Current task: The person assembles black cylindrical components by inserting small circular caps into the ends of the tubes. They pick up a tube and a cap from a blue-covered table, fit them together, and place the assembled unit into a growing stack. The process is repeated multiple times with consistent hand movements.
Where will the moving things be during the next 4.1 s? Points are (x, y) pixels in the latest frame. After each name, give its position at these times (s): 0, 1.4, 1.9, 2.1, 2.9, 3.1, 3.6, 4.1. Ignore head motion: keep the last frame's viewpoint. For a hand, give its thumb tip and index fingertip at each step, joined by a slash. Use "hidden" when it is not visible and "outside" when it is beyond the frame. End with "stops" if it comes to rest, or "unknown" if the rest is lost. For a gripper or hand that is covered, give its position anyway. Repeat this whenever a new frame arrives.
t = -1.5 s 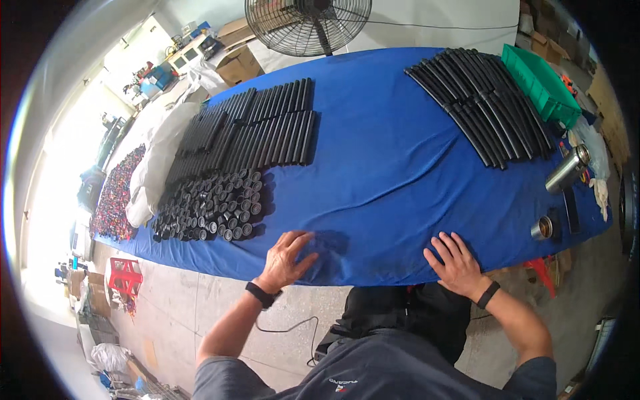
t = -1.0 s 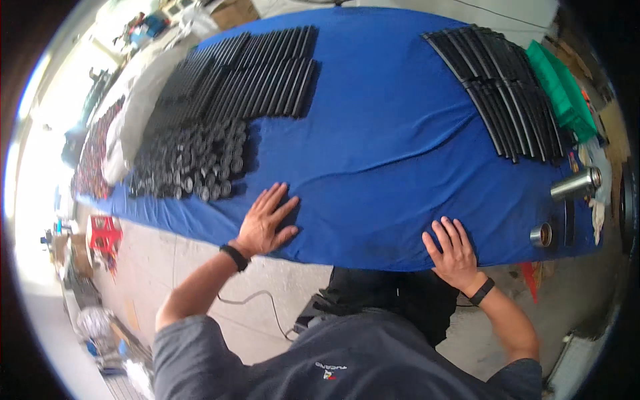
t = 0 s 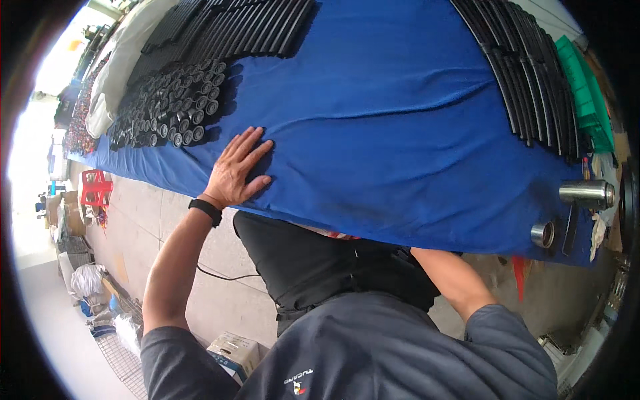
small steel cup: (543, 235) (543, 235) (543, 235) (543, 235) (541, 231) (541, 231) (508, 184) (177, 180)
left hand: (270, 178)/(269, 142) (273, 205)/(280, 166) (274, 186)/(276, 148) (271, 185)/(273, 148) unknown
right hand: (384, 215)/(385, 204) (314, 206)/(326, 201) (285, 229)/(296, 221) (284, 248)/(293, 236) (531, 220)/(545, 244) (531, 222)/(544, 242) (486, 182)/(525, 185) (212, 214)/(214, 130)

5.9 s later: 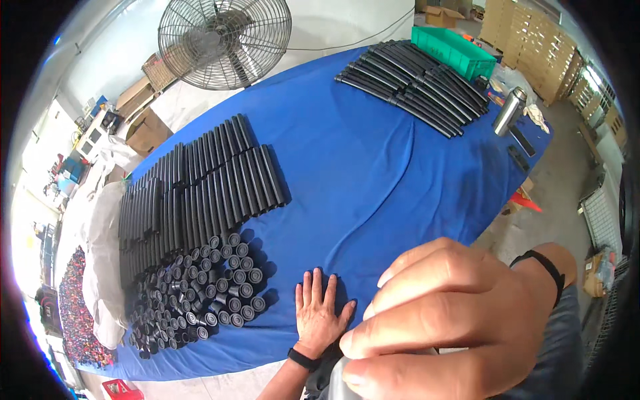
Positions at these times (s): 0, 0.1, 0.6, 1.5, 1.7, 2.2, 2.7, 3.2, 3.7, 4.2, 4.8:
small steel cup: (348, 380) (352, 380) outside (474, 297) (466, 230) (498, 163) stops
steel thermos flask: (510, 111) (510, 111) (510, 111) (510, 111) (510, 111) (510, 111) (510, 111) (510, 111) (512, 114) (500, 125) (510, 127)
right hand: (379, 391)/(361, 370) (389, 388)/(364, 371) outside (434, 342)/(425, 233) (438, 274)/(442, 194) (485, 175)/(497, 154) (492, 166)/(504, 159) (511, 125)/(526, 123) (506, 107)/(514, 107) (504, 118)/(505, 115) (448, 285)/(457, 287)

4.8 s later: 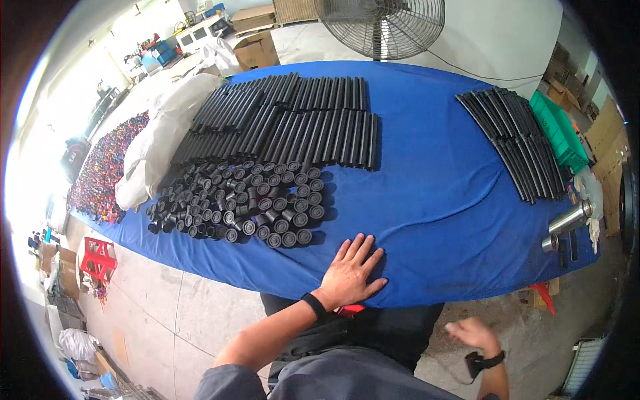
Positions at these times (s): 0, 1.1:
right hand: (453, 320)/(458, 328) (402, 341)/(437, 318)

